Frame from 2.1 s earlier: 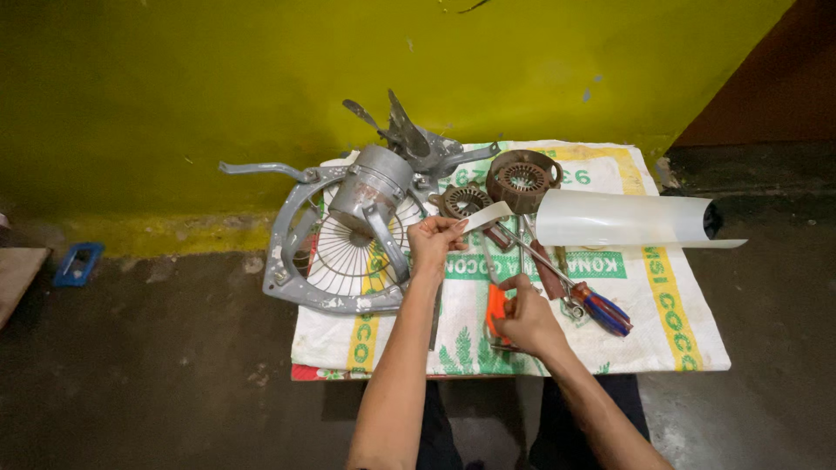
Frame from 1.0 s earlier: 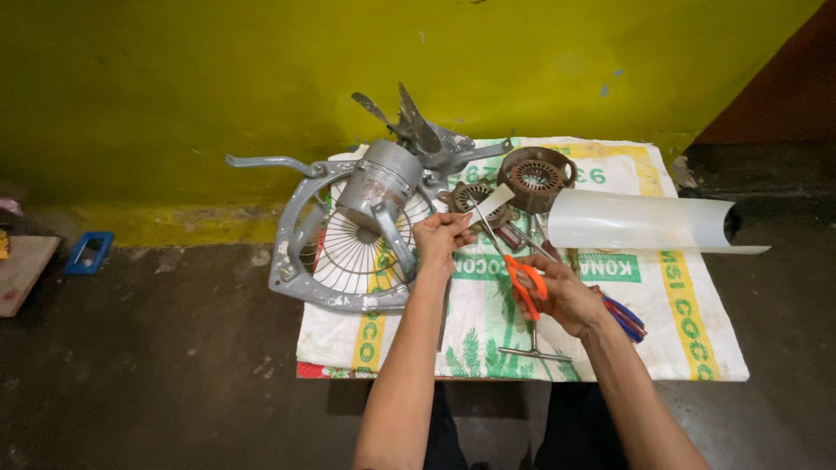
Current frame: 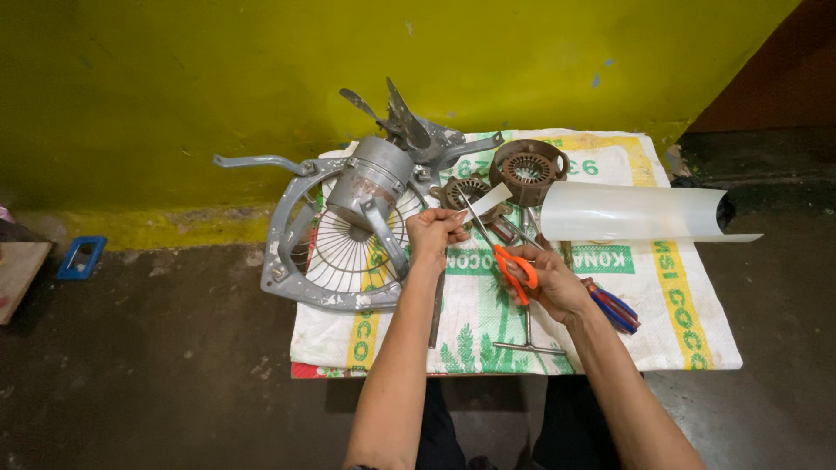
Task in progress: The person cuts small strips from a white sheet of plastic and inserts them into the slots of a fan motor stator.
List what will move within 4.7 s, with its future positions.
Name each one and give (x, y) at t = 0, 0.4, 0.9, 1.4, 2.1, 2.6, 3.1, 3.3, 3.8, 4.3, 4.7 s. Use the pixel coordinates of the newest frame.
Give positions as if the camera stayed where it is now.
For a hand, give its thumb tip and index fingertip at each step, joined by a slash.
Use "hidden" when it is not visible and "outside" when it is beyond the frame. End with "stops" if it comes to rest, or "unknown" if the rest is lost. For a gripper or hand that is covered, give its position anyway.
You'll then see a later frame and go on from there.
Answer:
orange-handled scissors: (500, 253) (503, 258) (499, 257) (497, 259) (497, 262) (491, 263) (505, 277) stops
small white plastic strip: (485, 204) (487, 205) (489, 207) (490, 211) (491, 213) (467, 219) (466, 221) (468, 227) (474, 235) (479, 221) (478, 225)
left hand: (460, 214)/(458, 215) (463, 215)/(459, 217) (463, 218)/(461, 217) (467, 220)/(464, 219) (465, 222)/(463, 221) (458, 219)/(457, 217) (464, 220)/(461, 218) (472, 230)/(472, 223) (469, 238)/(467, 226) (475, 224)/(470, 222) (476, 227)/(471, 225)
right hand: (508, 266)/(497, 253) (509, 274)/(499, 258) (505, 272)/(499, 257) (500, 274)/(495, 257) (499, 280)/(495, 261) (493, 284)/(496, 258) (513, 219)/(525, 210) (510, 219)/(519, 197) (500, 221)/(507, 224) (497, 217)/(502, 219) (493, 220)/(494, 218)

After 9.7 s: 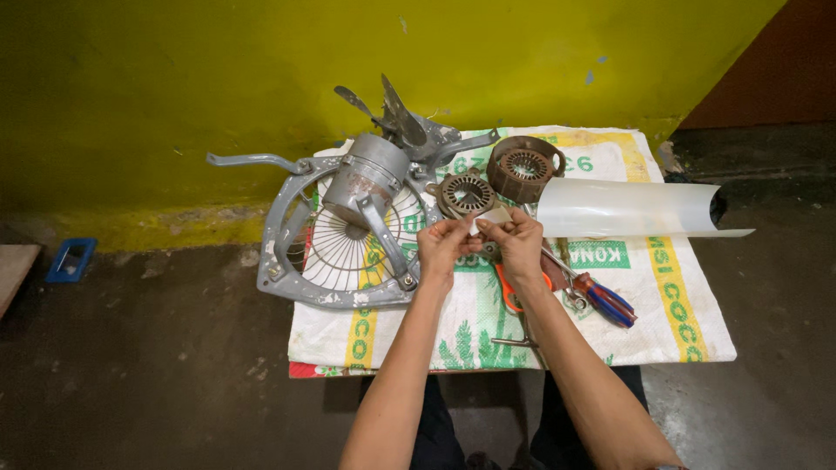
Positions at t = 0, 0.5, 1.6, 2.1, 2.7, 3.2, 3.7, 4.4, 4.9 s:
orange-handled scissors: (503, 277) (503, 277) (506, 276) (510, 273) (493, 257) stops
small white plastic strip: (473, 227) (472, 223) (451, 211) (454, 211) (457, 214) (458, 216) (457, 216) (464, 221) (465, 223)
white plastic strip offcut: (494, 217) (489, 210) (468, 198) (471, 198) (478, 205) (481, 207) (478, 207) (485, 213) (486, 216)
left hand: (469, 220)/(468, 227) (468, 220)/(463, 224) (446, 213)/(445, 211) (449, 213)/(446, 213) (455, 213)/(450, 216) (456, 216)/(451, 217) (454, 218)/(449, 218) (459, 223)/(458, 220) (461, 227)/(460, 222)
right hand: (483, 224)/(487, 211) (481, 224)/(486, 220) (527, 305)/(524, 269) (517, 285)/(510, 274) (503, 269)/(492, 260) (503, 264)/(493, 256) (503, 269)/(493, 262) (497, 273)/(492, 258) (491, 276)/(488, 258)

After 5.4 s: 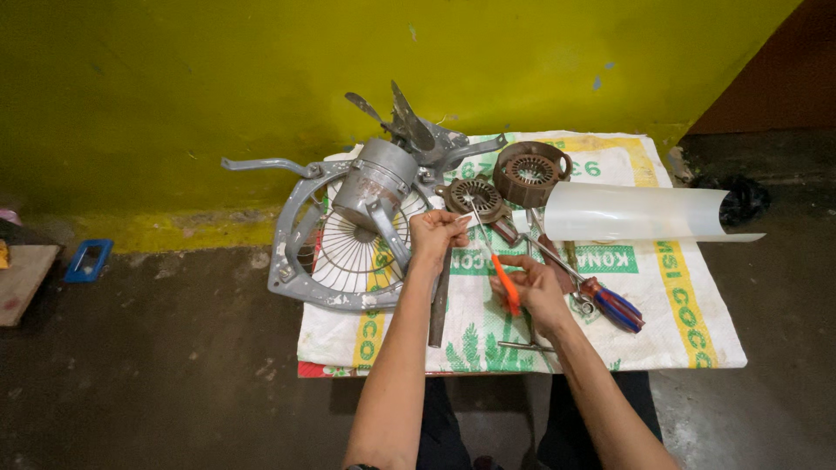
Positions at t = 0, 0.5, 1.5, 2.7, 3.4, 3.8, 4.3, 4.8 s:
orange-handled scissors: (496, 262) (508, 254) (542, 277) stops
small white plastic strip: (468, 219) (472, 225) (474, 234) (472, 227) (484, 226) (476, 223) (478, 224) (483, 226)
white plastic strip offcut: (521, 221) (521, 221) hidden (498, 213) hidden hidden hidden hidden
curled white plastic sheet: (635, 211) (635, 211) (646, 224) (638, 225) stops
left hand: (465, 219)/(462, 219) (469, 228)/(469, 219) (479, 237)/(469, 234) (469, 225)/(468, 219) (468, 223)/(467, 223) (467, 222)/(465, 221) (469, 217)/(462, 219) (476, 233)/(476, 219)
right hand: (497, 285)/(498, 261) (521, 287)/(526, 260) (514, 220)/(525, 219) (494, 219)/(498, 218) (495, 236)/(496, 214) (480, 247)/(485, 206) (478, 238)/(485, 213) (487, 233)/(493, 212)

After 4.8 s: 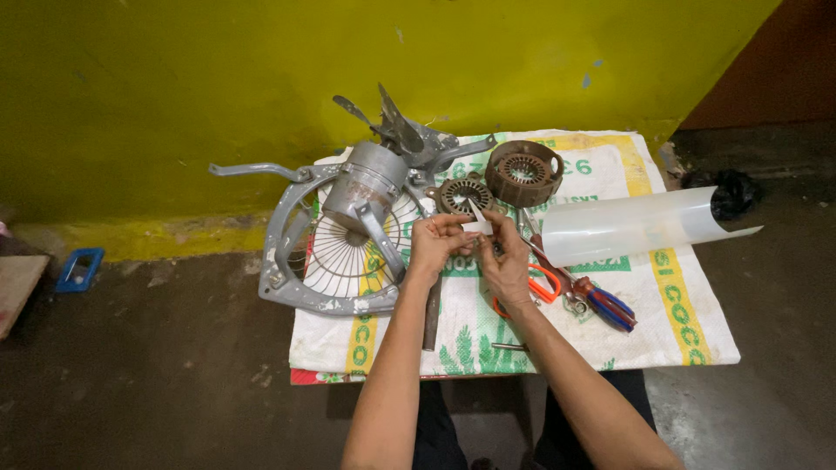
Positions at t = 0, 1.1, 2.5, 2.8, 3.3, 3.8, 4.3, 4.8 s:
right hand: (481, 235)/(486, 213) (484, 228)/(490, 217) (485, 229)/(493, 214) (485, 230)/(493, 211) (484, 230)/(490, 212) (484, 230)/(491, 212) (487, 229)/(491, 212) (502, 270)/(515, 246)

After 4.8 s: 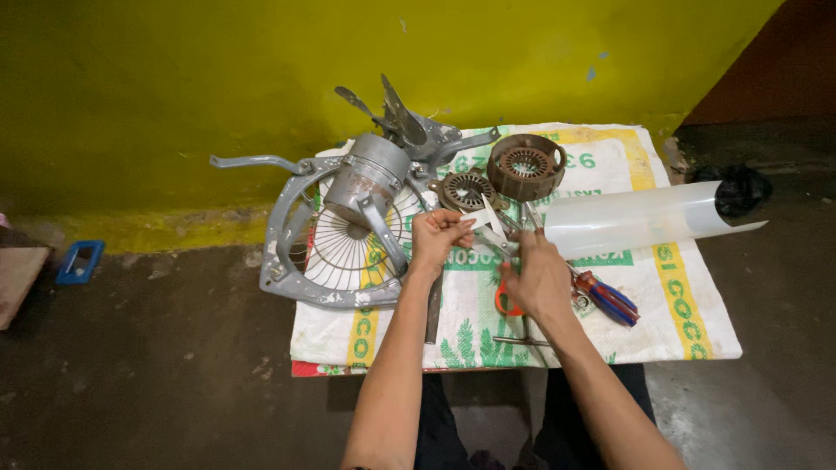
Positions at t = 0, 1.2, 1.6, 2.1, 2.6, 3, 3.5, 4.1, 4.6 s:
orange-handled scissors: (506, 257) (524, 263) (512, 254) (511, 257) (503, 253) (506, 249) (503, 253) stops
small white plastic strip: (475, 219) (470, 214) (462, 209) (464, 211) (468, 214) stops
left hand: (469, 223)/(469, 221) (466, 219)/(461, 218) (458, 214)/(455, 212) (457, 215)/(454, 213) (462, 218)/(459, 217) stops
right hand: (506, 266)/(519, 242) (541, 296)/(537, 264) (520, 277)/(523, 253) (521, 274)/(514, 265) (513, 268)/(504, 258) (519, 268)/(505, 258) (519, 271)/(504, 258) (512, 277)/(505, 267) (511, 276)/(506, 264)

